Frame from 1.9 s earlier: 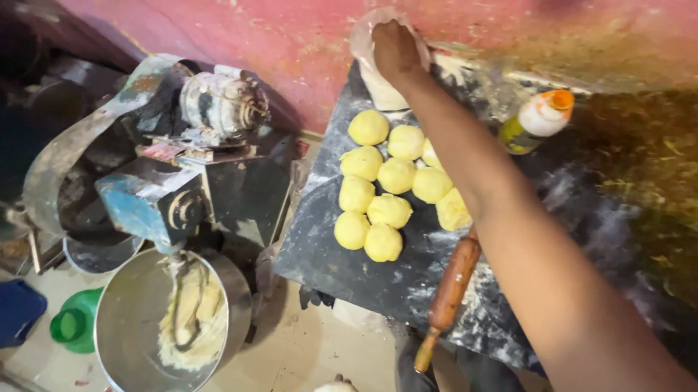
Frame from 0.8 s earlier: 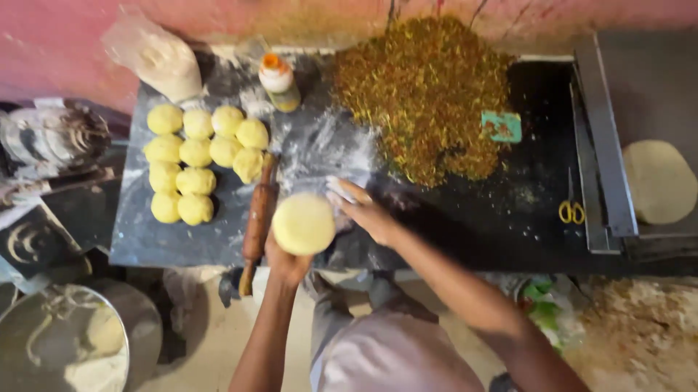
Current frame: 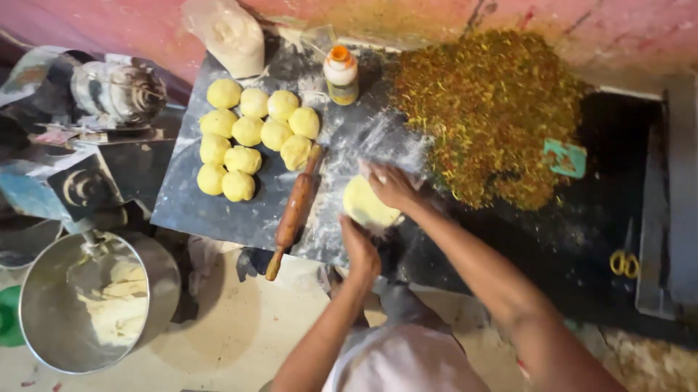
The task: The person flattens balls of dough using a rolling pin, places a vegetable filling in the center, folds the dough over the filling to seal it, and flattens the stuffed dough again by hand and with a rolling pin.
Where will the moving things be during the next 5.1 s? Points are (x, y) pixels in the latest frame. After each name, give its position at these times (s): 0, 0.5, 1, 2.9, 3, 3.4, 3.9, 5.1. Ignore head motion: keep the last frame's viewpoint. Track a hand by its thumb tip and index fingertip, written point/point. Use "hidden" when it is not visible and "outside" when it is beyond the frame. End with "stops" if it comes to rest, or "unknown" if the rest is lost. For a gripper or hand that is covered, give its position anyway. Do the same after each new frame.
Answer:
stuffed dough disc: (371, 201) (380, 199) (384, 202) hidden hidden hidden hidden (373, 231)
left hand: (338, 218)/(355, 205) (325, 194)/(348, 185) (340, 182)/(361, 177) unknown
right hand: (367, 177)/(366, 160) (370, 162)/(383, 132) (386, 207)/(406, 184) unknown

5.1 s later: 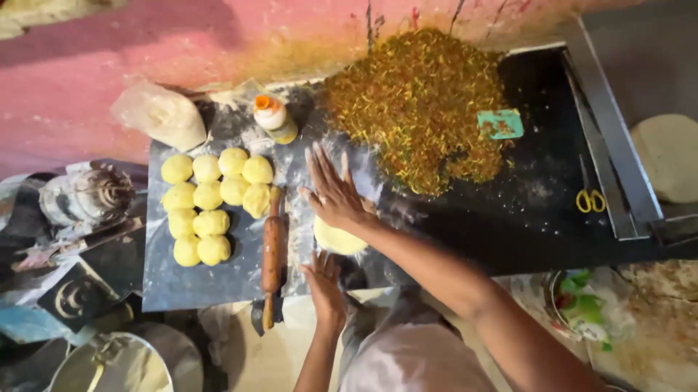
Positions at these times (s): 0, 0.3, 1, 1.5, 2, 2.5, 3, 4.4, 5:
stuffed dough disc: (341, 229) (341, 219) (348, 216) (350, 217) (345, 221) (353, 208) (352, 214) (348, 212) (343, 214)
left hand: (301, 266)/(316, 248) (307, 246)/(321, 233) (307, 243)/(321, 229) (296, 214)/(319, 200) (305, 245)/(325, 230) (296, 233)/(321, 213) (295, 237)/(315, 216) (351, 257)/(337, 229) (347, 264)/(338, 235)
right hand: (304, 198)/(310, 159) (323, 200)/(323, 173) (346, 183)/(347, 161) (324, 185)/(332, 148) (334, 191)/(333, 169) (332, 180)/(342, 143) (339, 191)/(346, 156) (333, 188)/(338, 155) (303, 159)/(310, 128)

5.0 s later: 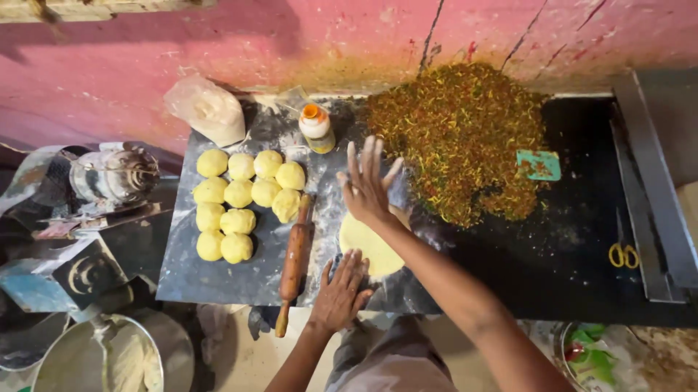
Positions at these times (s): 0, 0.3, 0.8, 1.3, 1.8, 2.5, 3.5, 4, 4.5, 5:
stuffed dough disc: (373, 240) (374, 244) (378, 238) (381, 247) (382, 234) (382, 239) (380, 236) (381, 229) (383, 237) (352, 304)
left hand: (370, 291)/(364, 260) (367, 291)/(363, 261) (370, 297)/(361, 265) (376, 298)/(370, 269) (379, 297)/(369, 267) (382, 295)/(369, 264) (378, 298)/(367, 270) (343, 339)/(339, 324) (334, 313)/(328, 301) (335, 314)/(340, 303)
right hand: (342, 180)/(355, 151) (357, 194)/(369, 162) (341, 221)/(343, 191) (353, 185)/(362, 154) (349, 229)/(351, 197) (372, 219)/(371, 188) (346, 227)/(343, 198) (340, 215)/(339, 181) (385, 220)/(394, 212) (370, 301)/(366, 285)

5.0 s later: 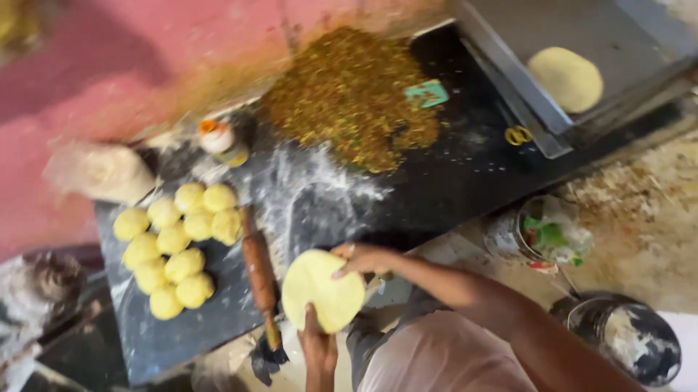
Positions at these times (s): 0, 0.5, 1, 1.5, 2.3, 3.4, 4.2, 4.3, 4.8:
stuffed dough disc: (323, 291) (438, 184) outside (617, 18) hidden hidden hidden (524, 28) hidden
yellow piece of dough: (227, 225) (227, 225) (227, 225) (227, 225) (193, 273) (289, 233) (278, 204) (278, 204) (263, 208)
wooden rolling pin: (258, 273) (258, 273) (258, 273) (258, 273) (248, 306) (248, 269) (294, 227) (291, 238) (213, 284)
left hand: (312, 309)/(314, 298) (419, 200)/(408, 187) (646, 25)/(624, 23) (384, 194)/(361, 170) (267, 308)/(239, 310) (260, 280)/(233, 280) (298, 239)/(272, 226) (292, 254)/(269, 244) (230, 292)/(214, 308)
right hand: (334, 278)/(326, 267) (460, 177)/(446, 167) (695, 18)/(688, 13) (578, 46)/(581, 32) (219, 282)/(200, 274) (306, 265)/(291, 225) (321, 191)/(316, 184) (318, 197)/(317, 182) (257, 202)/(254, 194)

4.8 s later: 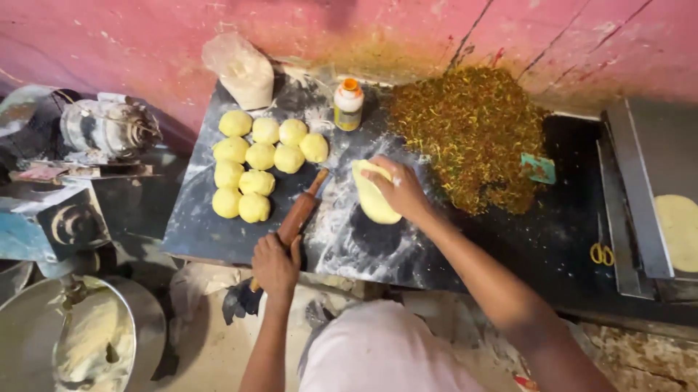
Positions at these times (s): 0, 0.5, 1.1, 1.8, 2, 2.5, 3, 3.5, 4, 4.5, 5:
yellow piece of dough: (376, 193) (368, 200) (383, 200) (363, 209) (365, 213) (370, 203) (370, 203) (370, 203) (362, 209) (368, 206) (368, 206)
wooden rolling pin: (292, 223) (293, 222) (385, 201) (292, 203) (296, 212) (380, 203) (379, 218) (351, 174) (296, 208) (298, 212) (374, 192)
left hand: (298, 239)/(277, 241) (299, 235)/(277, 236) (373, 205)/(351, 196) (297, 225)/(277, 229) (297, 229)/(276, 232) (363, 215)/(344, 201) (362, 226)/(341, 214) (328, 169)/(304, 162) (296, 234)/(274, 226) (296, 235)/(272, 228) (348, 183)/(332, 180)
right hand: (372, 184)/(372, 175) (385, 194)/(384, 179) (411, 178)/(409, 175) (364, 191)/(370, 184) (368, 189)/(369, 188) (407, 180)/(405, 178) (414, 203)/(413, 200) (381, 145)/(384, 145) (367, 188)/(373, 174) (400, 213)/(405, 199) (396, 155)/(394, 151)

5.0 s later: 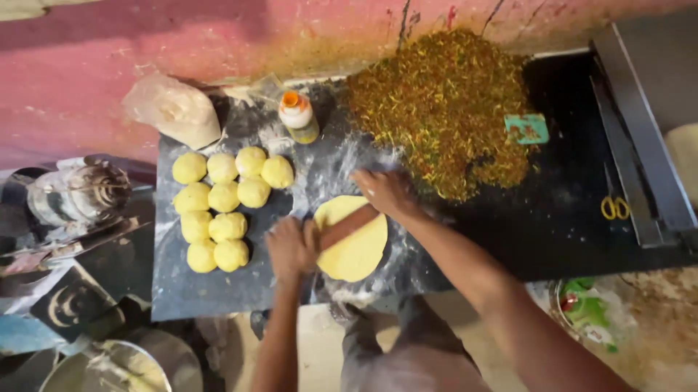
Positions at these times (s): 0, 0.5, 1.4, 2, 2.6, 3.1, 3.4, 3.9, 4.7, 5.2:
yellow piece of dough: (349, 237) (349, 237) (334, 231) (347, 222) (341, 224) stops
wooden rolling pin: (342, 229) (355, 265) (256, 265) stops
green plastic scraper: (526, 128) (526, 128) (526, 128) (526, 128) (530, 134) (504, 145) (548, 126) (561, 126) stops
handful of vegetable filling: hidden hidden hidden hidden hidden hidden hidden (496, 148) (484, 172) (518, 151)
left hand: (314, 224)/(297, 224) (333, 283)/(310, 268) (310, 260)/(317, 242) (349, 267)/(330, 250) (374, 194)/(360, 178) (460, 156)/(425, 148) (430, 161)/(408, 150) (468, 151)/(456, 131) (389, 237)/(366, 204) (312, 248)/(288, 221)
right hand: (356, 178)/(354, 174) (386, 218)/(390, 209) (375, 234)/(359, 230) (376, 235)/(372, 205) (498, 130)/(509, 114) (510, 160)/(534, 125) (551, 129)/(563, 106) (499, 175)/(514, 128) (474, 173)/(485, 150) (552, 132)/(534, 128)

